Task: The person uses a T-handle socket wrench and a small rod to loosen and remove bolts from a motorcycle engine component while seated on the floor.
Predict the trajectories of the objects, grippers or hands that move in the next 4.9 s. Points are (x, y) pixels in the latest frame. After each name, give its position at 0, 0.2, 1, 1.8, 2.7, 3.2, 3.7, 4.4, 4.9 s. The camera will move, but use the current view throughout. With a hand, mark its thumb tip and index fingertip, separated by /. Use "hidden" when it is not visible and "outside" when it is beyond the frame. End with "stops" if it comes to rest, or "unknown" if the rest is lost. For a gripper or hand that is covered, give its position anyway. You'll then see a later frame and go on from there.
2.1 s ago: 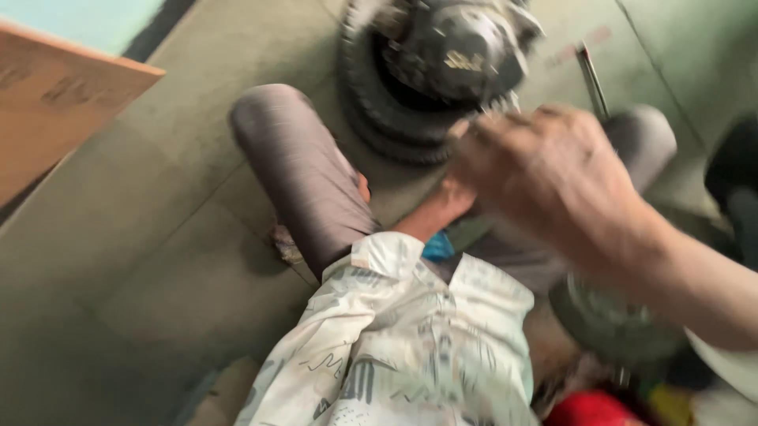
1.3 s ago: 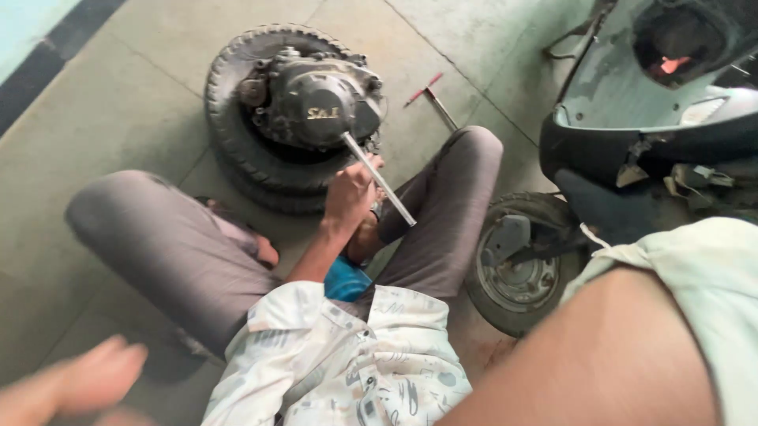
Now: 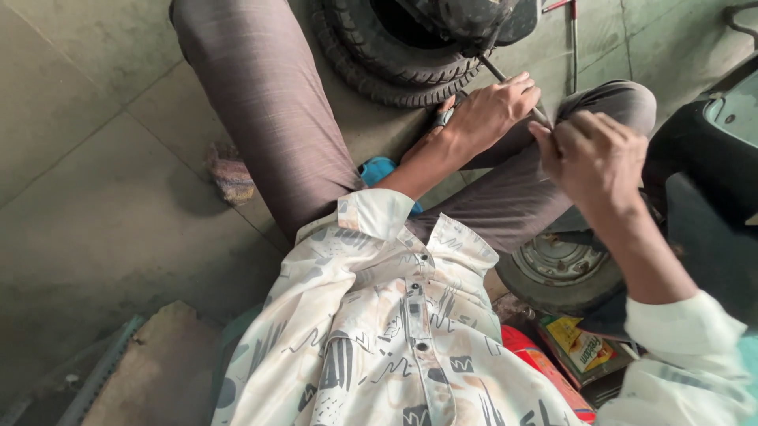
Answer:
silver T-handle socket wrench: (539, 116) (545, 120) (538, 127) (539, 129) (533, 124) (537, 118) (536, 118) (536, 92) (539, 116)
left hand: (529, 106)/(521, 95) (521, 97)/(529, 91) (510, 110)/(529, 98) (511, 107)/(533, 97) (508, 107)/(521, 93) (506, 101)/(518, 89) (507, 102)/(515, 93) (513, 100)/(523, 83) (513, 97)/(523, 84)
right hand: (540, 130)/(561, 142) (553, 128)/(572, 148) (564, 153)/(560, 131) (540, 139)/(562, 153) (559, 135)/(566, 128) (561, 137)/(569, 116) (566, 126)/(559, 105) (567, 114)/(548, 97) (558, 123)/(564, 104)

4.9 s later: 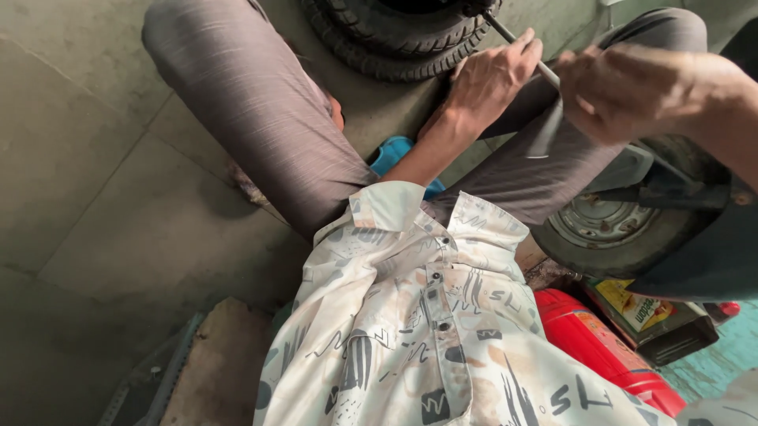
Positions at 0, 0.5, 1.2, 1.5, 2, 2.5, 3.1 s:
silver T-handle socket wrench: (550, 75) (542, 67) (535, 66) (545, 48) (543, 64) (581, 41) (583, 26)
left hand: (520, 53)/(530, 37) (522, 51)/(527, 35) (515, 58)/(517, 46) (512, 62)/(529, 37) (527, 49)/(535, 33) (558, 38)/(575, 15) (577, 20)/(584, 1)
right hand: (569, 84)/(574, 60) (553, 87)/(574, 71) (571, 59)/(578, 24) (549, 81)/(548, 60) (555, 70)/(549, 37) (611, 75)/(600, 49) (611, 58)/(595, 38)

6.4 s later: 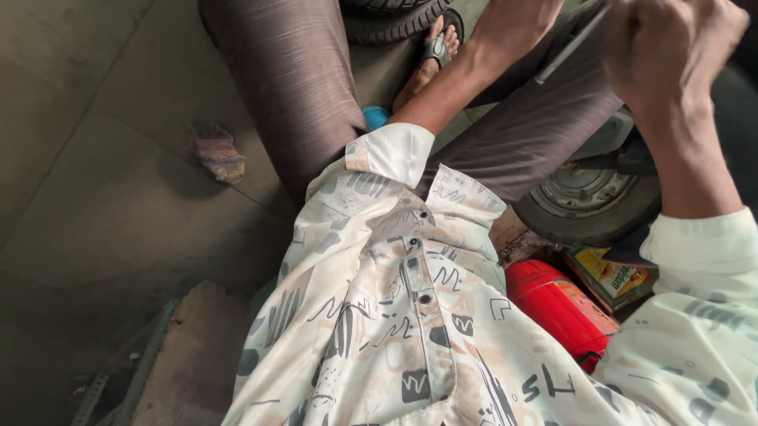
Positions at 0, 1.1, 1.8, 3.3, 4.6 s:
silver T-handle socket wrench: (580, 38) outside outside outside (586, 10)
left hand: outside/(553, 4) outside outside outside outside
right hand: (632, 9)/(650, 13) outside outside outside/(635, 8) (622, 19)/(640, 16)

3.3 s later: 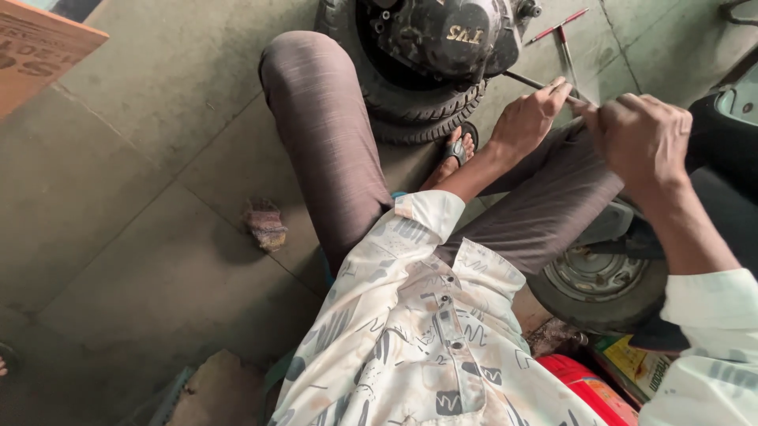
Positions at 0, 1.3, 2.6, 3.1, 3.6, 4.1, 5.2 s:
silver T-handle socket wrench: (572, 101) (573, 115) (569, 114) (564, 122) (560, 118) (565, 114) (575, 110)
left hand: (555, 95)/(565, 77) (545, 108)/(555, 97) (539, 112)/(550, 97) (536, 114)/(537, 110) (538, 114)/(549, 98) (535, 115)/(549, 96) (543, 108)/(555, 92)
right hand: (586, 105)/(608, 112) (598, 119)/(612, 117) (588, 122)/(605, 116) (583, 126)/(602, 123) (578, 121)/(593, 116) (582, 122)/(600, 115) (583, 125)/(603, 138)

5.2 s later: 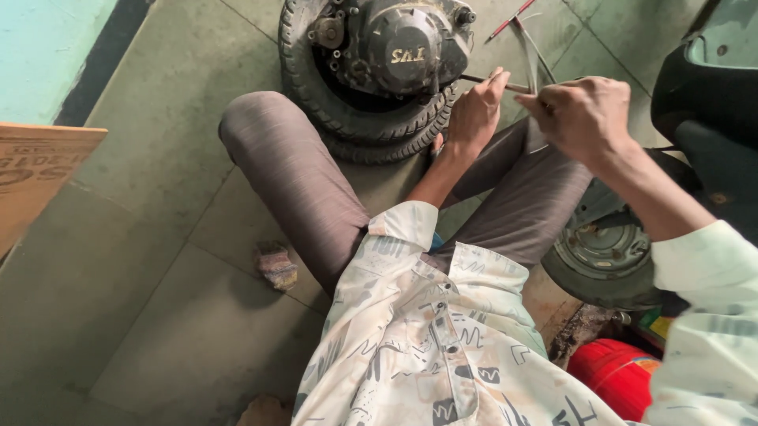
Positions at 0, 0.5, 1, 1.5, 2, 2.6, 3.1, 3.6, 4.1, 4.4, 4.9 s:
silver T-handle socket wrench: (520, 88) (517, 87) (514, 88) (516, 87) (518, 88) (513, 96) (512, 87) (523, 94) (517, 92) (523, 103) (516, 83)
left hand: (492, 92)/(500, 73) (492, 94)/(502, 74) (494, 92)/(501, 71) (499, 93)/(504, 72) (497, 93)/(506, 72) (490, 98)/(497, 80) (499, 93)/(505, 81) (506, 100)/(510, 85) (495, 116)/(515, 86) (501, 111)/(518, 83) (497, 95)/(512, 64)
right hand: (525, 104)/(550, 110) (521, 98)/(547, 100) (522, 102)/(541, 95) (524, 102)/(542, 90) (526, 99)/(546, 91) (525, 102)/(541, 92) (524, 100)/(521, 85) (525, 86)/(524, 103) (527, 106)/(523, 95) (538, 120)/(537, 94) (528, 103)/(522, 82)

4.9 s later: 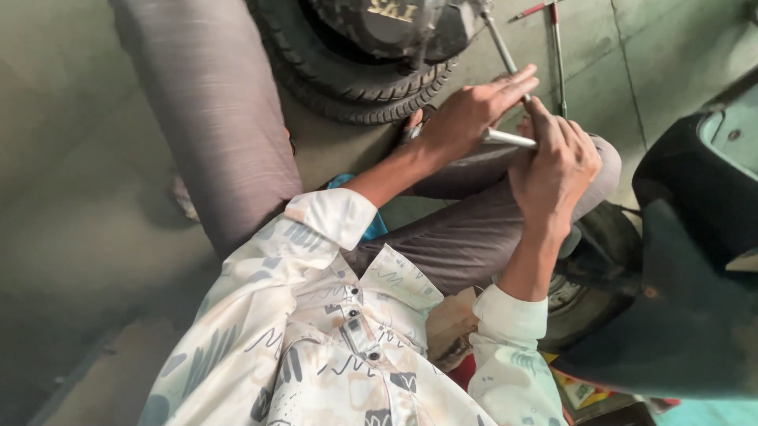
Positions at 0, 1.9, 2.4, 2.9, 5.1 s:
silver T-handle socket wrench: (523, 101) hidden hidden (548, 24) (509, 16)

